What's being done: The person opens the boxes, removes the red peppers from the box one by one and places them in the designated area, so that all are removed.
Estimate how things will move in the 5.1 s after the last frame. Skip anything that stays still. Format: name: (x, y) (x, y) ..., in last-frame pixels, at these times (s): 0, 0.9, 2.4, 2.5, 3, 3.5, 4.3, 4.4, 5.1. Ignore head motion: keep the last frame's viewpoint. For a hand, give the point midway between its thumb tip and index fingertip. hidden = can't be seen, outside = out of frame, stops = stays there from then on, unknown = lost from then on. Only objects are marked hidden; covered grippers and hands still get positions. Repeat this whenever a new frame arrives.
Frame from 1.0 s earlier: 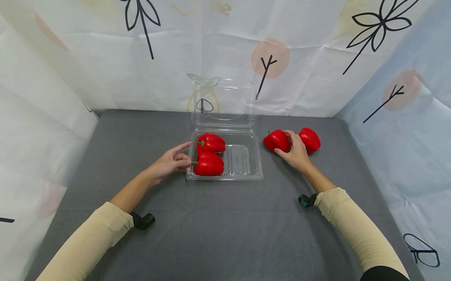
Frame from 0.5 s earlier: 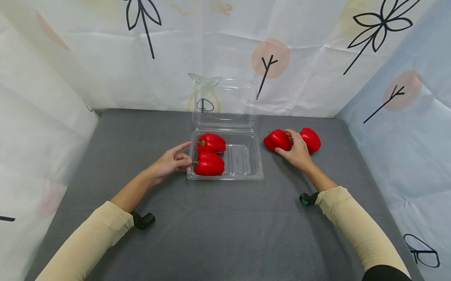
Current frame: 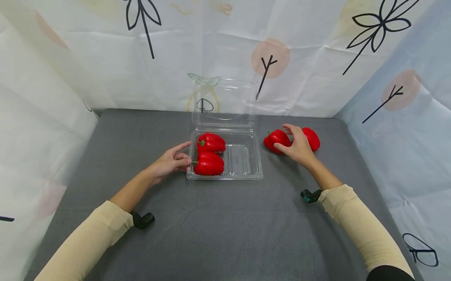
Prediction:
red bell pepper: (209, 165) (209, 165) (209, 165) (209, 165) (209, 164) (209, 164) (211, 164) (211, 164) (225, 164)
right hand: (279, 135) (246, 148) (214, 165) (214, 165) (213, 164) (213, 164) (213, 164) (213, 164) (227, 164)

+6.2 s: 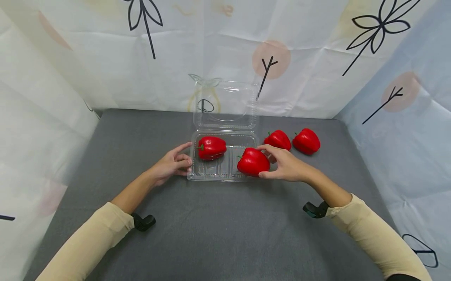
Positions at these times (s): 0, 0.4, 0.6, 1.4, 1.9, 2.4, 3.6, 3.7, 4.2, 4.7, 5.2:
red bell pepper: (254, 162) (264, 161) (274, 160) (304, 163) (311, 167) stops
right hand: (257, 163) (268, 163) (279, 161) (310, 165) (317, 167) (320, 166) (297, 143) (291, 141) (259, 136) (235, 139) (223, 145)

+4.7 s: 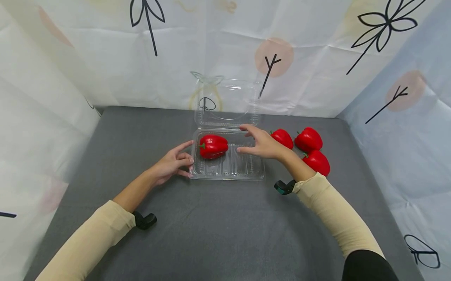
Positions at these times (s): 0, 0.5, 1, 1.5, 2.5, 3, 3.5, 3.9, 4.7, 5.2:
red bell pepper: (214, 147) (214, 147) (214, 147) (214, 146) (215, 147) (225, 147) (248, 146) (268, 145) (288, 157) (286, 162)
right hand: (237, 138) (225, 143) (219, 146) (215, 146) (216, 146) (225, 148) (250, 146) (271, 145) (294, 159) (290, 163)

